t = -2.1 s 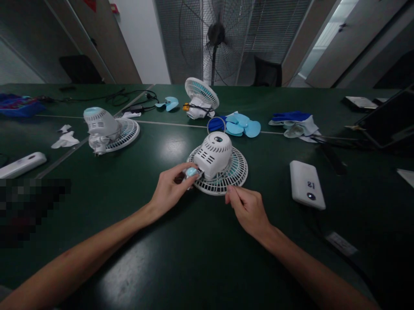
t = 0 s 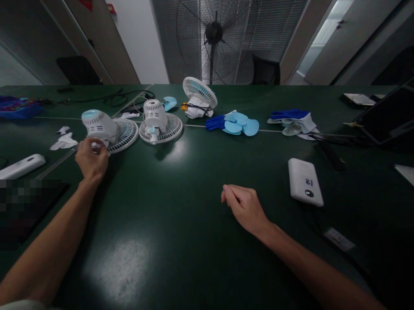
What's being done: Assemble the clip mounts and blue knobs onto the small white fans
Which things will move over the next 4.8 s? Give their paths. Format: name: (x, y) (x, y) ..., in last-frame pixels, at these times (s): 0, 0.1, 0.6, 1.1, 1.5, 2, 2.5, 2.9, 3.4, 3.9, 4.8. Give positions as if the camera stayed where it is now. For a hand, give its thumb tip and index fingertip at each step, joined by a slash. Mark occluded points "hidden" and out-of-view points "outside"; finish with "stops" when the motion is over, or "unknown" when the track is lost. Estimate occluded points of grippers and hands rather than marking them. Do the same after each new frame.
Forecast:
small white fan with blue motor cap: (108, 133) (108, 133) (127, 162) (215, 167) (231, 165) stops
white plastic clip mount: hidden (99, 149) (120, 185) (211, 195) (201, 210) (199, 210) (201, 192) (206, 193) (208, 195) (214, 191) (214, 192)
white screw knob: hidden hidden hidden hidden (209, 197) (210, 201) (228, 197) (232, 196) (231, 196) (232, 193) (224, 191)
right hand: (224, 188)/(225, 204) (224, 188)/(224, 204) (224, 189)/(223, 204) (219, 209)/(216, 209) (217, 206)/(212, 198) (214, 207)/(210, 197) (226, 202)/(223, 191) (229, 201)/(227, 190) (229, 200)/(227, 190) (230, 197)/(229, 188) (226, 197)/(222, 187)

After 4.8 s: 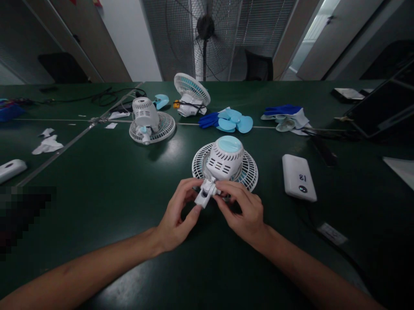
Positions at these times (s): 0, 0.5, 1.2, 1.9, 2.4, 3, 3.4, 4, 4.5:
left hand: (199, 205)/(203, 184) (200, 207)/(206, 187) (201, 204)/(207, 189) (198, 200)/(204, 187) (200, 201)/(205, 188) (202, 203)/(206, 188) (200, 205)/(215, 194) (199, 204)/(210, 187) (201, 204)/(210, 188)
right hand: (220, 197)/(216, 188) (219, 194)/(221, 197) (228, 191)/(226, 187) (221, 197)/(220, 191) (225, 193)/(224, 193) (224, 198)/(222, 202) (222, 197)/(222, 200) (217, 198)/(212, 192) (216, 198)/(213, 192)

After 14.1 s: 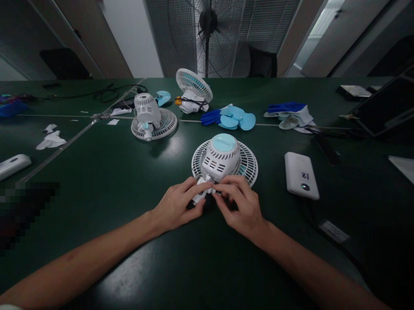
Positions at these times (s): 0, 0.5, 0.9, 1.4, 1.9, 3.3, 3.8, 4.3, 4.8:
small white fan with open-topped motor housing: (151, 116) (151, 116) (151, 116) (151, 116) (151, 116) (152, 115) (195, 141) (240, 174) (238, 171)
small white fan with blue motor cap: (224, 160) (224, 160) (200, 172) (85, 153) (82, 127) (85, 127) stops
white plastic clip mount: (148, 134) (148, 134) (148, 134) (148, 134) (148, 134) (148, 134) (164, 152) (183, 174) (208, 202)
white plastic clip mount: (201, 191) (201, 191) (159, 194) (51, 180) (68, 145) stops
light blue screw knob: (146, 126) (146, 126) (146, 126) (146, 126) (146, 126) (146, 126) (165, 154) (185, 182) (205, 212)
white screw knob: (212, 190) (212, 191) (167, 192) hidden hidden hidden hidden hidden hidden
left hand: (202, 200)/(211, 184) (203, 200)/(210, 185) (163, 198)/(168, 185) (75, 180)/(59, 170) (89, 144)/(65, 136) (147, 131)/(143, 121) (180, 157)/(179, 152) (222, 215)/(229, 201) (208, 203)/(206, 198)
right hand: (219, 196)/(214, 188) (221, 191)/(219, 196) (222, 196)/(221, 202) (222, 195)/(220, 200) (220, 195)/(218, 200) (220, 195)/(218, 200) (221, 189)/(215, 186) (228, 217)/(218, 214) (203, 228)/(200, 217)

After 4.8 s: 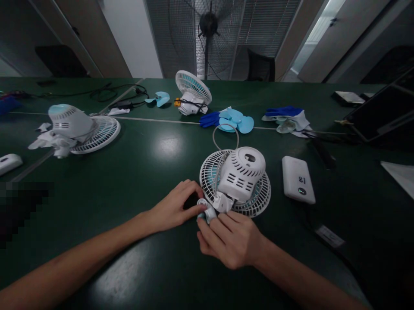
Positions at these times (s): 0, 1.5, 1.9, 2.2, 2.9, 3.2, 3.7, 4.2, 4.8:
white plastic clip mount: (206, 208) (200, 205) (201, 212) (204, 214) (204, 207) (203, 205) (203, 202) (201, 197) (199, 188)
light blue screw knob: (202, 216) (240, 215) (239, 204) (240, 205) (231, 210) (226, 208) (225, 208) (222, 202) (214, 194)
left hand: (206, 207)/(204, 201) (198, 209)/(208, 194) (207, 222)/(204, 206) (207, 232)/(211, 208) (214, 233)/(201, 211) (214, 230)/(200, 209) (213, 225)/(200, 205) (206, 204)/(200, 195) (203, 195)/(202, 180)
right hand: (201, 233)/(198, 221) (239, 213)/(237, 205) (238, 209)/(234, 195) (236, 211)/(241, 201) (228, 215)/(227, 209) (224, 211)/(222, 205) (223, 210)/(221, 205) (222, 204)/(219, 200) (217, 203)/(208, 198)

